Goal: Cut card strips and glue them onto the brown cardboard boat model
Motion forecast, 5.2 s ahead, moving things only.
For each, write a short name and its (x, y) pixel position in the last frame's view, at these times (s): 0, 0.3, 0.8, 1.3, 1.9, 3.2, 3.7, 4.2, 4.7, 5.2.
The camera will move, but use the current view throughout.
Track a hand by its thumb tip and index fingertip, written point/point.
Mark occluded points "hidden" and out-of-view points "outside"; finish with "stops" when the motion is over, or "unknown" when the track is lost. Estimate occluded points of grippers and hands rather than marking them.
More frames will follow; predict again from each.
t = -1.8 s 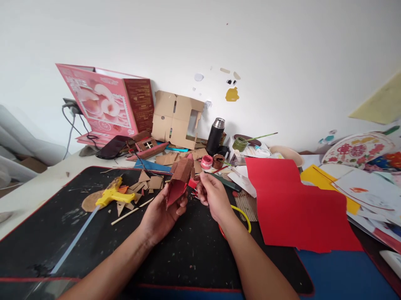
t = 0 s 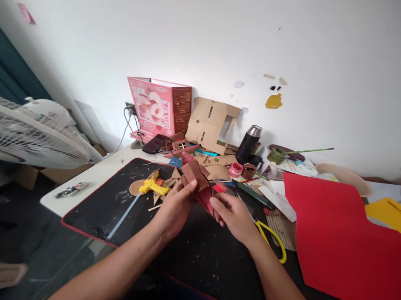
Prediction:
brown cardboard boat model: (198, 182) (157, 159) (103, 148) (113, 156) (110, 156) hidden (184, 159) stops
yellow hot glue gun: (153, 185) (153, 185) (153, 185) (138, 178) (150, 159) (215, 169) stops
left hand: (199, 181)/(200, 176) (156, 157)/(158, 153) (101, 146)/(101, 142) (112, 156)/(113, 153) (105, 153)/(106, 150) unknown
right hand: (210, 197)/(212, 212) (205, 201)/(206, 211) (153, 200)/(163, 189) (147, 194)/(159, 185) (161, 169)/(163, 176) (209, 175)/(201, 187) (209, 174)/(203, 194) stops

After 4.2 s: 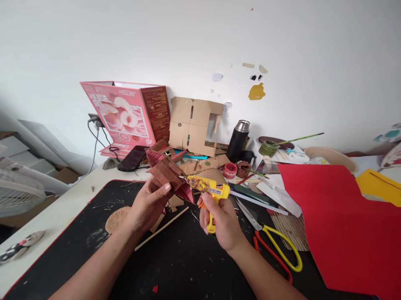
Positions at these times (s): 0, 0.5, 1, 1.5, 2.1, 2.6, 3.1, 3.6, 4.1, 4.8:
brown cardboard boat model: (169, 176) (168, 175) (167, 174) (166, 174) (164, 173) (165, 173) (163, 172) (161, 172) (160, 172) (112, 156)
yellow hot glue gun: (211, 189) (210, 189) (210, 190) (210, 190) (210, 191) (209, 192) (208, 192) (207, 192) (207, 192) (192, 208)
left hand: (172, 183)/(171, 174) (174, 185)/(170, 176) (175, 186)/(169, 176) (174, 184)/(168, 173) (177, 185)/(166, 176) (178, 187)/(166, 172) (176, 187)/(164, 171) (176, 187)/(164, 170) (175, 187)/(161, 171) (134, 162)/(119, 149)
right hand: (204, 191)/(200, 212) (204, 190)/(201, 213) (204, 190)/(201, 213) (204, 191)/(200, 214) (202, 191)/(198, 208) (202, 192)/(197, 209) (201, 192)/(197, 209) (201, 192)/(197, 208) (200, 192)/(196, 207) (180, 215)/(179, 220)

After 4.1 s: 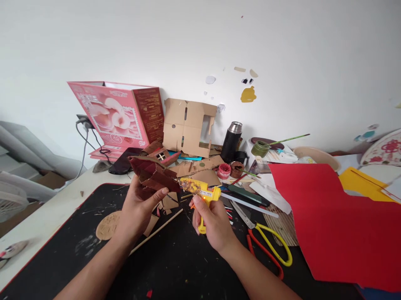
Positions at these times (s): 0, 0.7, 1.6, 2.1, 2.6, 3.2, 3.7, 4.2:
brown cardboard boat model: (154, 174) (104, 160) (114, 171) (127, 177) (175, 187) (176, 193) stops
yellow hot glue gun: (202, 193) (186, 209) (156, 210) (144, 216) (148, 221) stops
left hand: (169, 189)/(155, 174) (127, 165)/(111, 152) (102, 171)/(121, 163) (116, 178)/(133, 169) (174, 182)/(183, 174) (174, 189)/(181, 181) (175, 189)/(182, 183) (176, 191)/(181, 185)
right hand: (194, 193)/(191, 209) (174, 217)/(174, 222) (162, 215)/(163, 209) (152, 218)/(152, 213) (197, 182)/(196, 195) (191, 187)/(193, 198) (190, 189)/(192, 197) (189, 191)/(191, 198)

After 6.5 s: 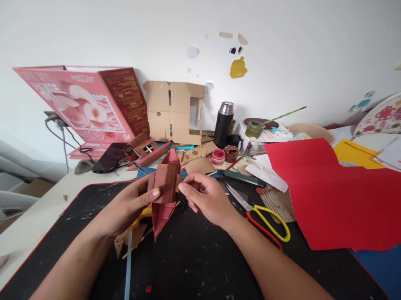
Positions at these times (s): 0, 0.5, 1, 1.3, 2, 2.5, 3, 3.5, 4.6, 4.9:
brown cardboard boat model: (166, 190) (165, 190) (167, 190) (166, 190) (156, 191) (156, 195) (164, 187) (176, 171) stops
left hand: (163, 187)/(173, 178) (163, 185)/(172, 177) (166, 189)/(175, 177) (165, 189)/(174, 178) (147, 177)/(163, 178) (147, 180)/(170, 176) (138, 171)/(171, 168) (173, 198)/(161, 157) (165, 182)/(163, 162) (166, 184)/(167, 161)
right hand: (177, 184)/(183, 191) (179, 181)/(183, 189) (178, 183)/(183, 190) (177, 183)/(183, 190) (187, 171)/(187, 179) (185, 174)/(186, 189) (191, 168)/(192, 184) (194, 164)/(198, 175) (180, 176)/(186, 184) (184, 174)/(188, 182)

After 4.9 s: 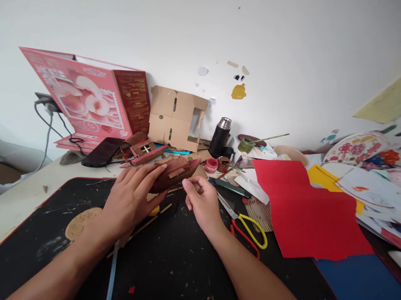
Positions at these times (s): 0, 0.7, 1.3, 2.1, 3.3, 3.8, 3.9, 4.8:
left hand: (163, 186)/(169, 165) (166, 188)/(174, 167) (167, 189)/(177, 168) (164, 185)/(167, 164) (165, 186)/(164, 165) (165, 187)/(165, 165) (165, 188)/(165, 166) (166, 187)/(169, 167)

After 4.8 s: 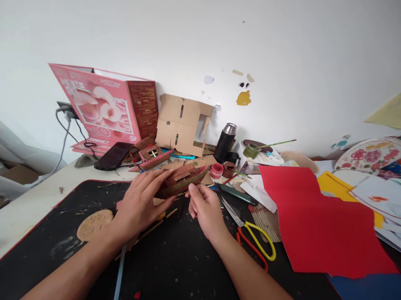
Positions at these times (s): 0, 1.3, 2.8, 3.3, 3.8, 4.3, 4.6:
brown cardboard boat model: (177, 181) (174, 176) (175, 175) (173, 175) (163, 169) (169, 170) (171, 173)
left hand: (172, 191)/(175, 171) (169, 186)/(169, 167) (169, 185)/(171, 165) (167, 185)/(170, 165) (162, 177)/(159, 159) (165, 181)/(162, 161) (168, 183)/(166, 163)
right hand: (190, 182)/(188, 198) (188, 184)/(186, 199) (185, 187)/(181, 201) (187, 185)/(183, 200) (184, 189)/(182, 204) (184, 189)/(182, 203) (186, 188)/(181, 198)

